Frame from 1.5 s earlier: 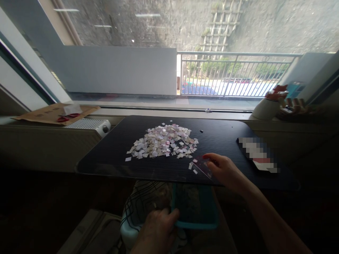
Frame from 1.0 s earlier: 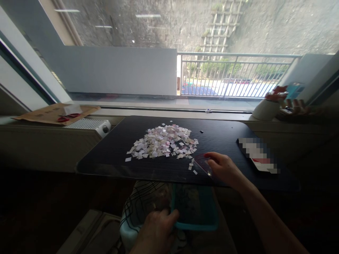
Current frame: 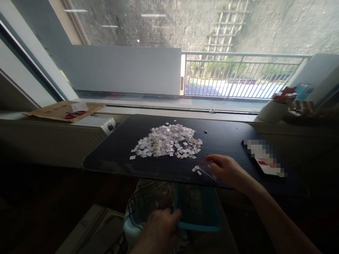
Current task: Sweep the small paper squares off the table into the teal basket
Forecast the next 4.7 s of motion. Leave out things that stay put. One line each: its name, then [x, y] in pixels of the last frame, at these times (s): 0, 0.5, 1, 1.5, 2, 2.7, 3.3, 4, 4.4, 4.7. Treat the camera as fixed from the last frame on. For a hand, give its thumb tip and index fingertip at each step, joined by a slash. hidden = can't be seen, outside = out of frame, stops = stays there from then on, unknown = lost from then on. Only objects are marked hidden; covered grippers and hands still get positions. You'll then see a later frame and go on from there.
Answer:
clear plastic scraper with red edge: [208, 168] [210, 169] [210, 183] [201, 161] [192, 165] [201, 172] [208, 175] [203, 174] [204, 174] [199, 165]
small cluster of paper squares: [197, 170] [198, 172] [198, 186] hidden hidden hidden hidden hidden hidden hidden
small cluster of paper squares: hidden hidden hidden hidden [180, 163] [189, 171] [197, 173] stops
right hand: [212, 162]/[204, 160] [215, 166]/[206, 163] [217, 176]/[206, 174] [205, 159]/[198, 154] [196, 161]/[190, 159] [205, 165]/[198, 163] [212, 169]/[204, 168] [208, 169]/[199, 170] [206, 168]/[198, 169] [203, 163]/[196, 160]

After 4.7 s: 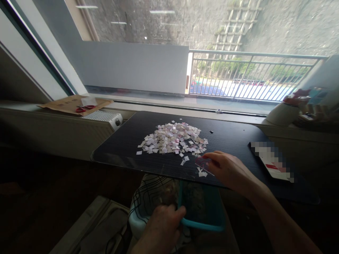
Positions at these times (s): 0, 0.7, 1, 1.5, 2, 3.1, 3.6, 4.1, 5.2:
clear plastic scraper with red edge: [204, 164] [215, 176] [214, 179] [209, 185] [198, 175] [192, 165] [191, 160] [182, 164] [181, 164]
small cluster of paper squares: [202, 173] [205, 176] [205, 179] [203, 200] hidden hidden hidden hidden hidden
left hand: [171, 229]/[181, 221] [171, 227]/[182, 220] [170, 228]/[181, 221] [171, 228]/[182, 220] [179, 228]/[188, 221] [176, 226]/[183, 220] [174, 228]/[180, 220] [172, 230]/[181, 222] [173, 231]/[181, 222]
right hand: [209, 162]/[201, 159] [222, 175]/[209, 172] [224, 182]/[211, 177] [221, 189]/[207, 181] [207, 178]/[198, 173] [199, 170]/[188, 166] [198, 161]/[190, 158] [189, 162]/[181, 160] [189, 162]/[179, 162]

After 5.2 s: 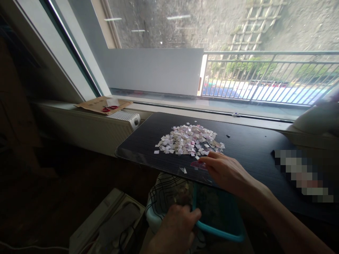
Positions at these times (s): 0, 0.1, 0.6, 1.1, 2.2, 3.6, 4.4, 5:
clear plastic scraper with red edge: [199, 166] [196, 166] [198, 173] [216, 178] [188, 172] [207, 173] stops
teal basket: [217, 212] [218, 212] [217, 213] [216, 211] [210, 208] [213, 209] stops
left hand: [187, 232]/[195, 224] [187, 232]/[195, 224] [187, 231]/[196, 224] [186, 228]/[195, 223] [182, 223]/[190, 218] [183, 229]/[192, 221] stops
right hand: [207, 164]/[196, 164] [204, 166]/[193, 165] [208, 171]/[199, 173] [223, 174]/[211, 174] [198, 174]/[191, 173] [215, 174]/[207, 173] [210, 172]/[203, 170] [213, 171]/[203, 171]

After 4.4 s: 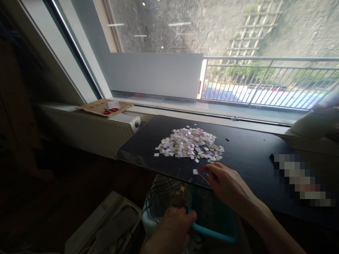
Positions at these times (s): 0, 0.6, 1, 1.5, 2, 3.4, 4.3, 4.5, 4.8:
clear plastic scraper with red edge: [204, 174] [205, 175] [206, 162] [212, 169] [206, 167] [193, 178] [225, 170] [223, 169] [217, 162]
white paper square: [195, 171] [196, 173] [204, 181] [204, 181] hidden [187, 177] hidden hidden hidden
right hand: [209, 175]/[202, 173] [213, 174]/[202, 174] [215, 164]/[206, 162] [218, 170]/[209, 169] [215, 170]/[204, 167] [202, 182]/[193, 182] [233, 169]/[222, 167] [233, 169]/[223, 167] [226, 164]/[217, 162]

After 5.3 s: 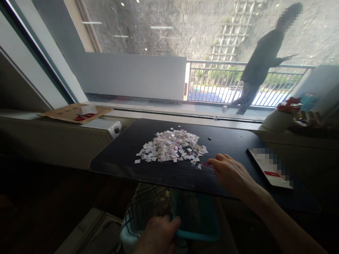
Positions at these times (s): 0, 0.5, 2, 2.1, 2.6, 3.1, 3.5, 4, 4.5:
clear plastic scraper with red edge: [207, 167] [208, 168] [198, 169] [198, 166] [197, 170] [194, 175] [194, 178] [177, 188] [203, 165]
left hand: [165, 243]/[177, 231] [165, 244]/[177, 233] [167, 244]/[178, 232] [166, 244]/[178, 232] [170, 243]/[181, 233] [170, 244]/[181, 234] [172, 244]/[182, 234] [171, 245]/[181, 233] [167, 241]/[178, 230]
right hand: [214, 166]/[206, 165] [212, 167]/[206, 167] [205, 167]/[198, 167] [205, 166]/[199, 165] [200, 171]/[196, 173] [197, 178]/[193, 180] [197, 182]/[192, 184] [189, 187]/[184, 192] [211, 166]/[203, 165]

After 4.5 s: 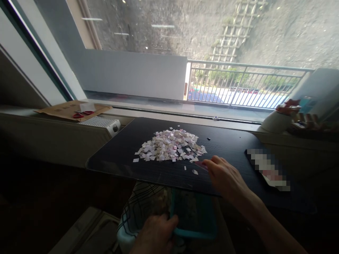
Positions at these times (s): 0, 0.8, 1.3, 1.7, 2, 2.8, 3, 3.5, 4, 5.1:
clear plastic scraper with red edge: [202, 166] [205, 174] [206, 171] [199, 171] [202, 175] [208, 174] [206, 172] [200, 175] [178, 185] [199, 170]
right hand: [209, 167]/[201, 165] [212, 175]/[202, 175] [212, 172]/[205, 172] [206, 171]/[201, 172] [211, 174]/[205, 175] [213, 173]/[209, 175] [212, 170]/[208, 172] [206, 173]/[201, 174] [188, 185]/[185, 190] [206, 167]/[198, 166]

